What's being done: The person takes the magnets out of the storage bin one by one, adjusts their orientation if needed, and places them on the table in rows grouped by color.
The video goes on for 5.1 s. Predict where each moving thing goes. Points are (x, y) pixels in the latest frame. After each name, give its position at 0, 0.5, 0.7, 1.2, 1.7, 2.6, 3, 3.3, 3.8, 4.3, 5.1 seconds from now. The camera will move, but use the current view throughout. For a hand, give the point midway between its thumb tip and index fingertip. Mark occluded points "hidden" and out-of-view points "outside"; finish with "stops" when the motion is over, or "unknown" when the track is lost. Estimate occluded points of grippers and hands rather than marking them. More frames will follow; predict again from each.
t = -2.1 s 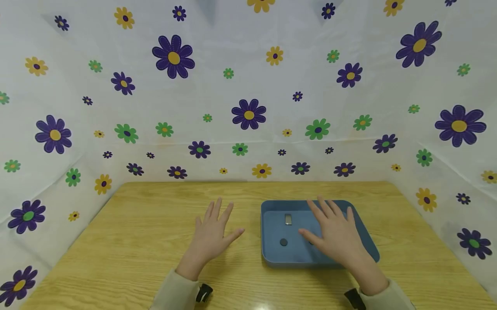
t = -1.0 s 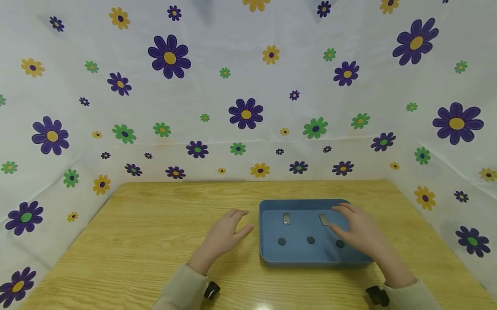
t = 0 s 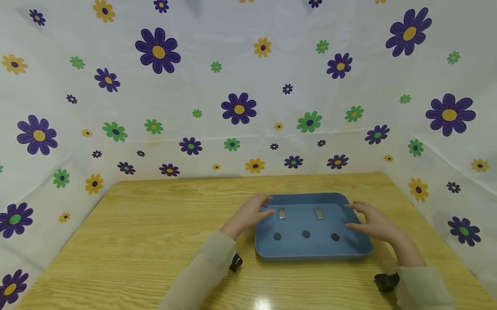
silver rectangular magnet: (282, 214) (282, 214) (282, 214) (282, 214) (282, 214) (282, 215) (281, 215) (282, 213) (281, 212) (280, 207) (246, 201)
left hand: (275, 203) (278, 204) (278, 205) (281, 208) (283, 212) (284, 215) (285, 214) (285, 213) (284, 211) (283, 205) (250, 200)

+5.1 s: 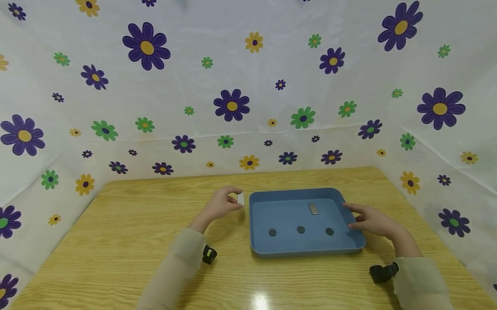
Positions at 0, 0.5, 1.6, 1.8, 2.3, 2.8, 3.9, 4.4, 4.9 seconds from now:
silver rectangular magnet: (241, 199) (211, 203) (193, 215) stops
left hand: (244, 197) (215, 202) (198, 213) (198, 214) (197, 216) (196, 215) (193, 211) (196, 204) (212, 199)

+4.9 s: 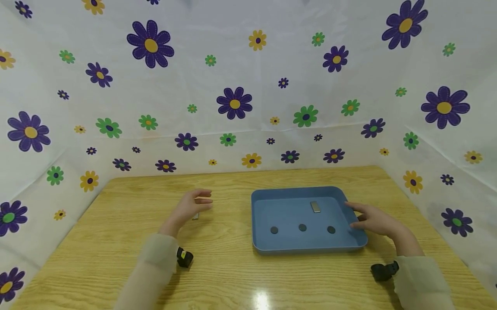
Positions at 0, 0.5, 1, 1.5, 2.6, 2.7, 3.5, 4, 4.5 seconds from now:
left hand: (215, 196) (235, 190) (258, 189) (275, 192) (300, 182) (304, 182) (312, 185) (315, 194) (318, 202)

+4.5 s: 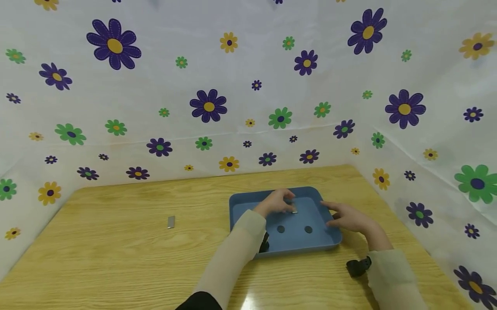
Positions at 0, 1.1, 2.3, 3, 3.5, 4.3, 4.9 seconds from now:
silver rectangular magnet: (294, 208) (292, 208) (292, 207) (290, 187) (263, 189) (212, 202) (208, 210)
left hand: (295, 202) (296, 211) (296, 204) (293, 186) (268, 188) (219, 200) (214, 208)

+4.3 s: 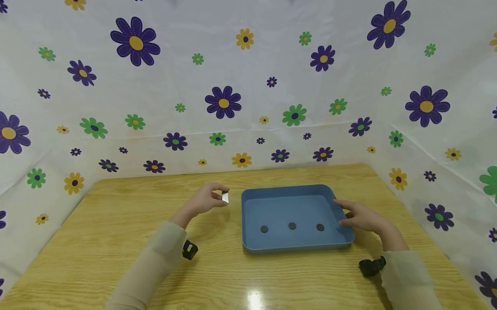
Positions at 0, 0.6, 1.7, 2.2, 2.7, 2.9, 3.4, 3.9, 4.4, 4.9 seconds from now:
silver rectangular magnet: (225, 197) (221, 205) stops
left hand: (232, 195) (227, 203) (227, 206) (226, 205) (229, 196) (235, 195) (253, 201) (264, 210) (268, 219) (267, 226)

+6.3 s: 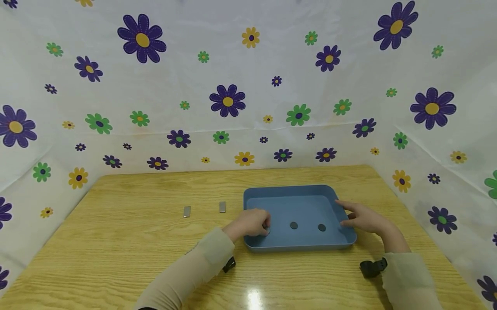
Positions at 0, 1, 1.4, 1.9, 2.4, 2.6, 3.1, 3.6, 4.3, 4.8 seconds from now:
black round magnet: (266, 226) (267, 220) (264, 211) (247, 212) (229, 217) (226, 219) (222, 225) (222, 228) stops
left hand: (269, 229) (271, 220) (268, 211) (251, 211) (233, 216) (231, 218) (227, 225) (227, 227) stops

